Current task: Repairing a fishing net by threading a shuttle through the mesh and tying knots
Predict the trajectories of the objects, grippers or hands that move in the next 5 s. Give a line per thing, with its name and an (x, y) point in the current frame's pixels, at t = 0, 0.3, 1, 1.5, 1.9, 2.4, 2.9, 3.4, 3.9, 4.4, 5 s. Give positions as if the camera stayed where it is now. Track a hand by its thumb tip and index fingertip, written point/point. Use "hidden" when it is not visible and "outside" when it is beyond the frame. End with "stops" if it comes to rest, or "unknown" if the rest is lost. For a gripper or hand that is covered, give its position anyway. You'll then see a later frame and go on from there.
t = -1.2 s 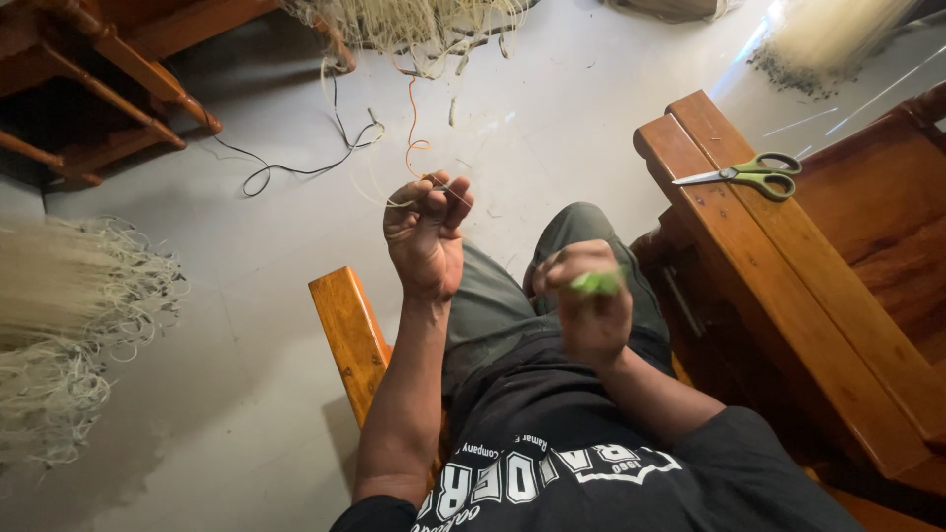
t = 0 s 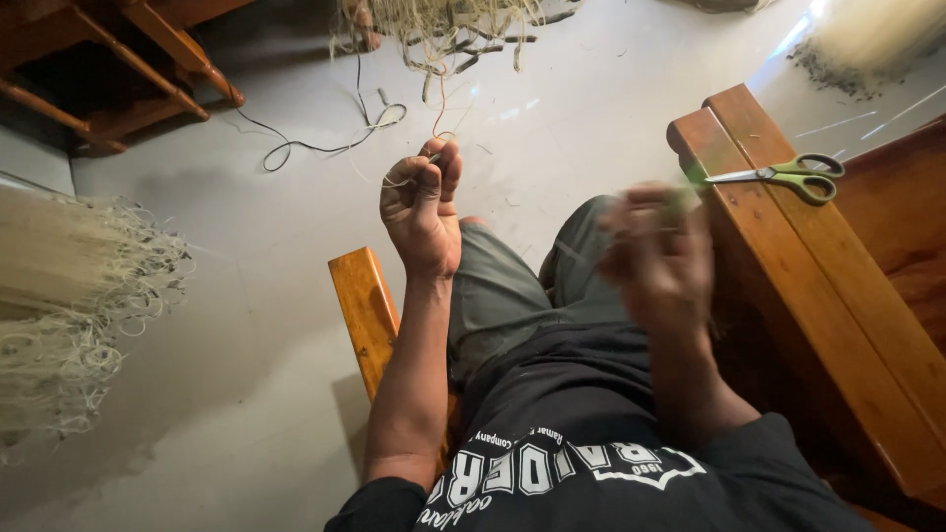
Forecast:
green netting shuttle: (677, 204) (529, 245) (618, 245) (503, 261) (539, 150) (536, 148) (511, 173) (547, 133) (514, 158) (508, 178) (598, 212)
fishing net edge with pale and orange cords: (429, 160) (451, 164) (470, 177) (473, 168) (461, 184) (461, 184) (462, 187) (459, 184) (461, 186) (457, 194) (433, 165)
left hand: (434, 170)/(427, 165) (451, 172)/(444, 168) (488, 178)/(478, 170) (483, 173)/(475, 155) (463, 189)/(459, 169) (469, 194)/(465, 172) (489, 202)/(477, 174) (473, 192)/(469, 172) (488, 196)/(481, 172) (505, 211)/(496, 178) (447, 165)/(439, 154)
right hand: (644, 223)/(632, 202) (519, 272)/(507, 257) (551, 248)/(533, 248) (529, 284)/(491, 227) (538, 147)/(563, 126) (538, 140)/(558, 126) (518, 163)/(538, 132) (549, 119)/(600, 97) (525, 141)/(556, 119) (484, 225)/(462, 195) (585, 225)/(571, 210)

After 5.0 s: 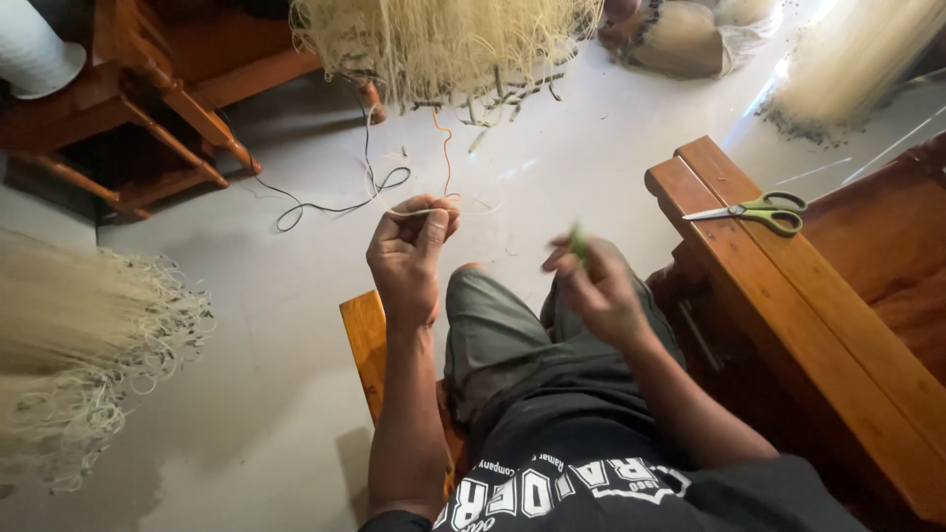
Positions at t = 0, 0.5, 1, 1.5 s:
green netting shuttle: (579, 248) (639, 273) (667, 245) (619, 273)
fishing net edge with pale and orange cords: (430, 211) (427, 210) (414, 210) (407, 209)
left hand: (442, 211)/(435, 201) (434, 212)/(427, 204) (421, 213)/(414, 204) (418, 212)/(407, 204)
right hand: (569, 260)/(556, 248) (616, 274)/(599, 287) (646, 261)/(644, 263) (602, 279)/(610, 292)

